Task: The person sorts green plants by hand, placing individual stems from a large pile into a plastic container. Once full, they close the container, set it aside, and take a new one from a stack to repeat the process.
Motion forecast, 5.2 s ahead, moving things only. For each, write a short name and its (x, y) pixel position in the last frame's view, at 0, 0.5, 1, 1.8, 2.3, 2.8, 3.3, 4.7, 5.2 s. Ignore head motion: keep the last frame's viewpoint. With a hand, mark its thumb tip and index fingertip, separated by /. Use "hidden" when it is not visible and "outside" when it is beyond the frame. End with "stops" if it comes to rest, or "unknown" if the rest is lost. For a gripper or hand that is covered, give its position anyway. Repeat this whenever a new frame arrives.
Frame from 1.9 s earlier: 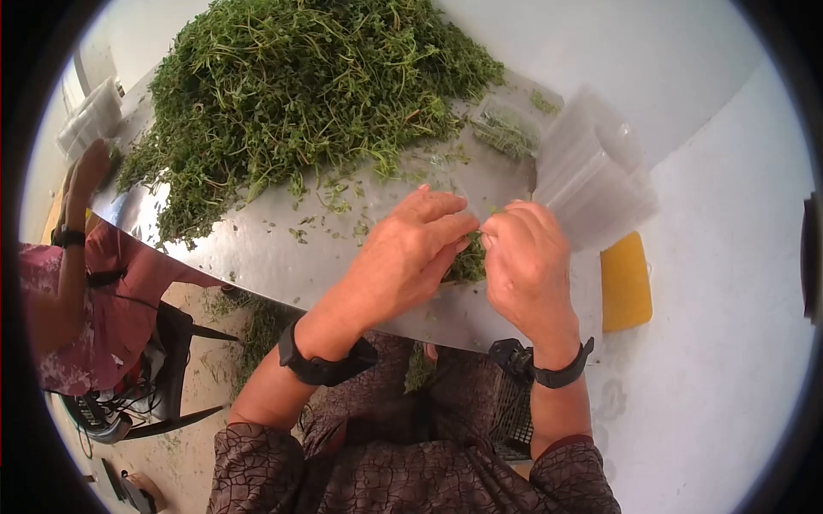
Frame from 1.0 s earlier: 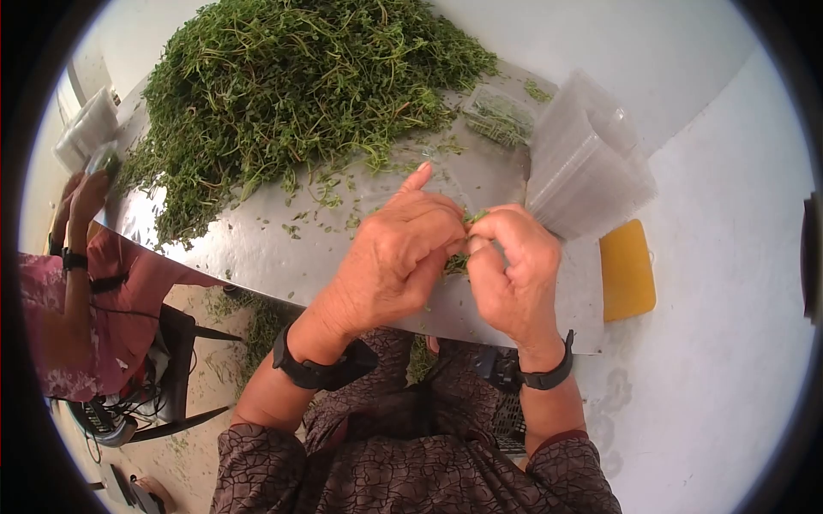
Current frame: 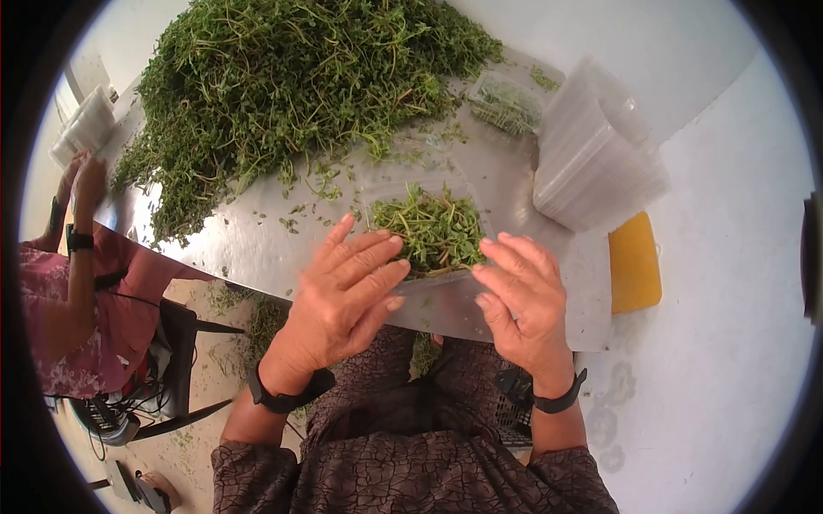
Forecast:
long green leafy stem: hidden hidden hidden (298, 169) (318, 170) (401, 191) (453, 224) (472, 298) (425, 341)
left hand: (392, 296)/(403, 267) (399, 296)/(406, 270) (400, 285)/(403, 254) (290, 189)/(294, 167) (280, 179)/(292, 169) (348, 213)/(368, 196) (417, 246)/(434, 238) (428, 329)/(467, 276) (416, 357)/(416, 339)
right hand: (479, 297)/(480, 273) (465, 271)/(473, 261) (462, 285)/(466, 260) (480, 286)/(484, 264) (492, 287)/(496, 267) (474, 250)/(498, 190) (461, 232)/(454, 214) (472, 301)/(470, 284) (442, 350)/(430, 326)

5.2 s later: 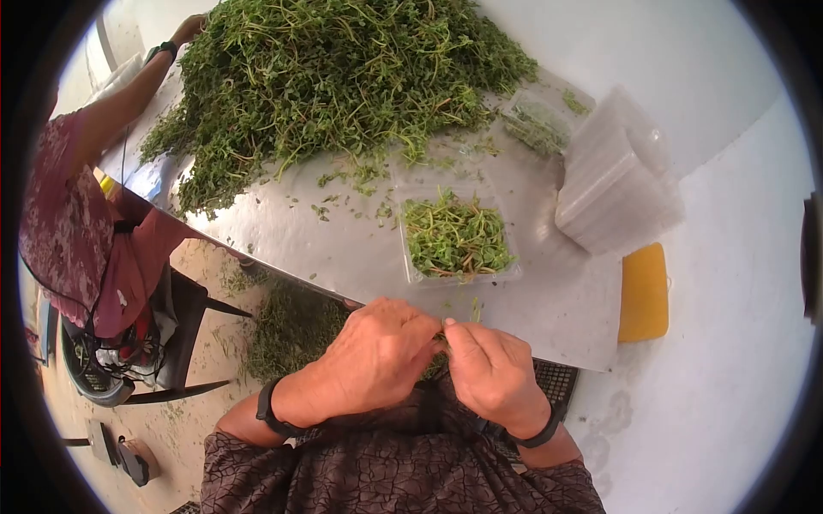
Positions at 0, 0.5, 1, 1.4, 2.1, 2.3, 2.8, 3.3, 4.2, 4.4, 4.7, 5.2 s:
clear plastic clamshell container with greens: (453, 231) (453, 231) (453, 231) (453, 231) (453, 231) (453, 231) (453, 231) (457, 236) (432, 232) (425, 229) stops
long green leafy stem: (441, 337) (457, 323) (494, 242) hidden hidden hidden hidden hidden hidden hidden hidden hidden
left hand: (430, 351)/(433, 333) (439, 335)/(449, 323) (456, 243)/(481, 220) (424, 249)/(449, 210) (456, 299)/(463, 261) (455, 298)/(455, 265) (375, 189)/(385, 187) (387, 172)/(408, 183) (353, 203)/(370, 195) (355, 203)/(370, 195) (357, 203)/(370, 198) (352, 206)/(362, 207)
right hand: (455, 349)/(449, 322) (471, 337)/(468, 322) (504, 258)/(505, 238) (503, 247)/(503, 227) (482, 270)/(491, 256) (471, 275)/(480, 257) (493, 295)/(509, 261) (485, 284)/(488, 269) (482, 287)/(485, 266) (480, 285)/(485, 264) (489, 282)/(499, 252) (496, 288)/(527, 252)

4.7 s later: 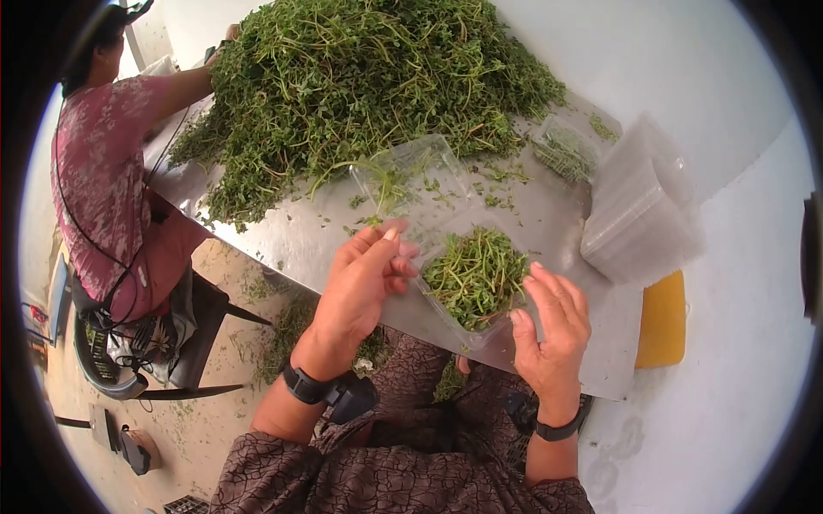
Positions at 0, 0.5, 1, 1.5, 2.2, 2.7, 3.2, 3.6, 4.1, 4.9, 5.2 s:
clear plastic clamshell container with greens: (457, 254) (457, 254) (458, 253) (474, 260) (488, 273) (491, 264) (492, 257) (488, 278) (490, 278) (492, 268) (491, 268)
branched green leafy sprig: (386, 186) (386, 186) (386, 186) (390, 202) (394, 272) (390, 284) (406, 284) (525, 259) hidden hidden hidden
thin green sprig: hidden hidden hidden hidden (408, 244) (408, 244) (408, 244) (408, 244) (408, 244) (402, 278) (394, 279)
left hand: (391, 229)/(403, 222) (386, 231)/(395, 232) (383, 235)/(392, 228) (347, 220)/(385, 218) (353, 245)/(401, 248) (360, 261)/(404, 258) (373, 281)/(405, 273) (372, 279)/(407, 279) (370, 278)/(403, 279) (388, 321)/(412, 304) (394, 332)/(414, 311)
right hand: (516, 312)/(527, 284) (522, 317)/(554, 283) (473, 352)/(493, 315) (513, 351)/(520, 322) (567, 332)/(580, 297) (414, 314)/(417, 274) (426, 297)/(426, 291) (526, 271)/(527, 260) (554, 265)/(565, 254) (432, 294)/(432, 265) (426, 291)/(424, 280)

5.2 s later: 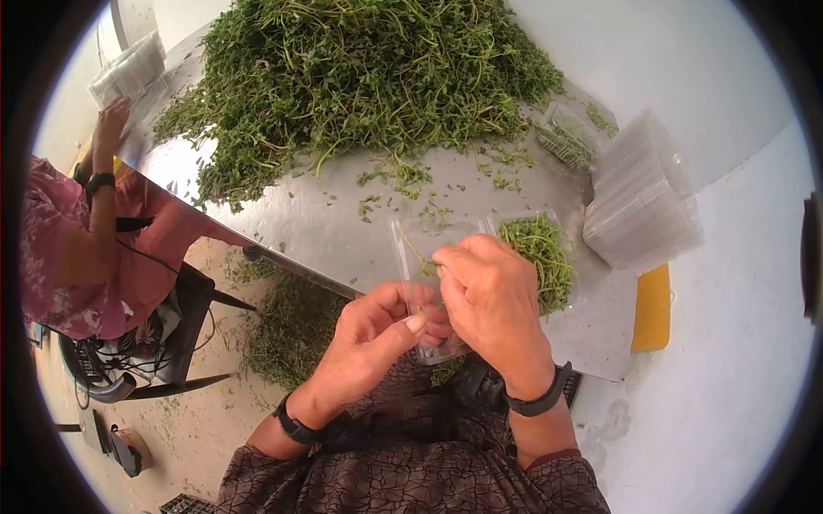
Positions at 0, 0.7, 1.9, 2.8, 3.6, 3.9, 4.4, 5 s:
clear plastic clamshell container with greens: (517, 251) (512, 272) (535, 269) (515, 264) (517, 263) (517, 264) (513, 265) (509, 265)
thin green sprig: (423, 262) (591, 248) hidden hidden hidden hidden hidden hidden
left hand: (421, 318)/(437, 295) (412, 312)/(428, 296) (496, 309)/(472, 248) (478, 301)/(463, 249) (476, 299)/(467, 261) (477, 301)/(468, 264) stops
right hand: (448, 274)/(446, 262) (591, 269)/(592, 256) (521, 353)/(550, 318) (560, 319)/(576, 283) (553, 299)/(570, 269) (578, 268)/(585, 246) (570, 269)/(576, 248) (566, 264)/(576, 231)

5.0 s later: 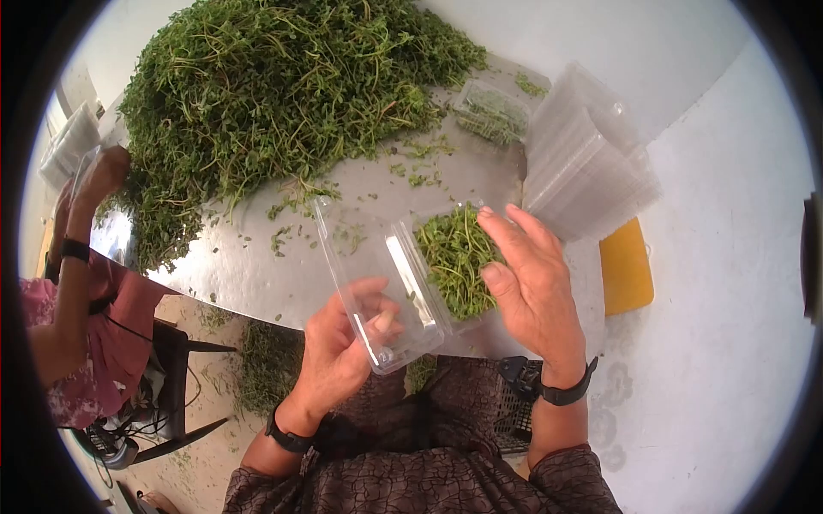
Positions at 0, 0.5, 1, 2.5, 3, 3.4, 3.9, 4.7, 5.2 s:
left hand: (387, 317)/(383, 284) (390, 318)/(385, 285) (391, 316)/(383, 280) (393, 277)/(445, 245) (395, 271)/(442, 254) (394, 272)/(437, 256) (389, 297)/(422, 264) (425, 306)/(433, 290) (419, 293)/(434, 279)
right hand: (487, 259)/(494, 217) (463, 269)/(467, 232) (519, 293)/(522, 254) (477, 296)/(458, 270) (470, 295)/(454, 288) (478, 301)/(460, 289) (472, 339)/(470, 314) (481, 313)/(472, 302) (460, 331)/(456, 313)

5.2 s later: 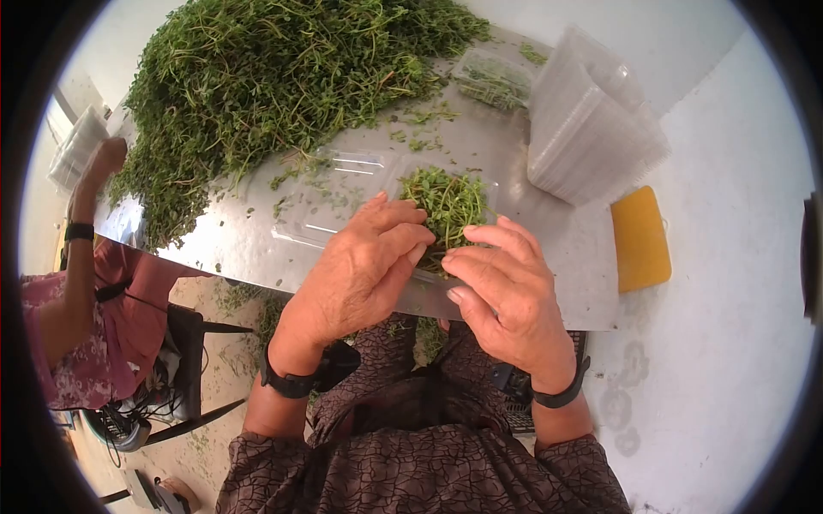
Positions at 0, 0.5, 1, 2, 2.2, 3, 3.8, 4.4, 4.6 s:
left hand: (413, 251)/(429, 236) (380, 240)/(396, 214) (407, 290)/(416, 250) (405, 270)/(422, 245) (365, 267)/(389, 234) (411, 307)/(434, 276) (361, 299)/(365, 270) (254, 242)/(251, 209) (248, 240)/(250, 214)
right hand: (457, 291)/(450, 270) (473, 271)/(470, 262) (476, 276)/(466, 266) (493, 264)/(487, 239) (494, 274)/(490, 247) (468, 300)/(466, 273) (465, 294)/(464, 268) (453, 283)/(457, 250) (467, 280)/(474, 244)

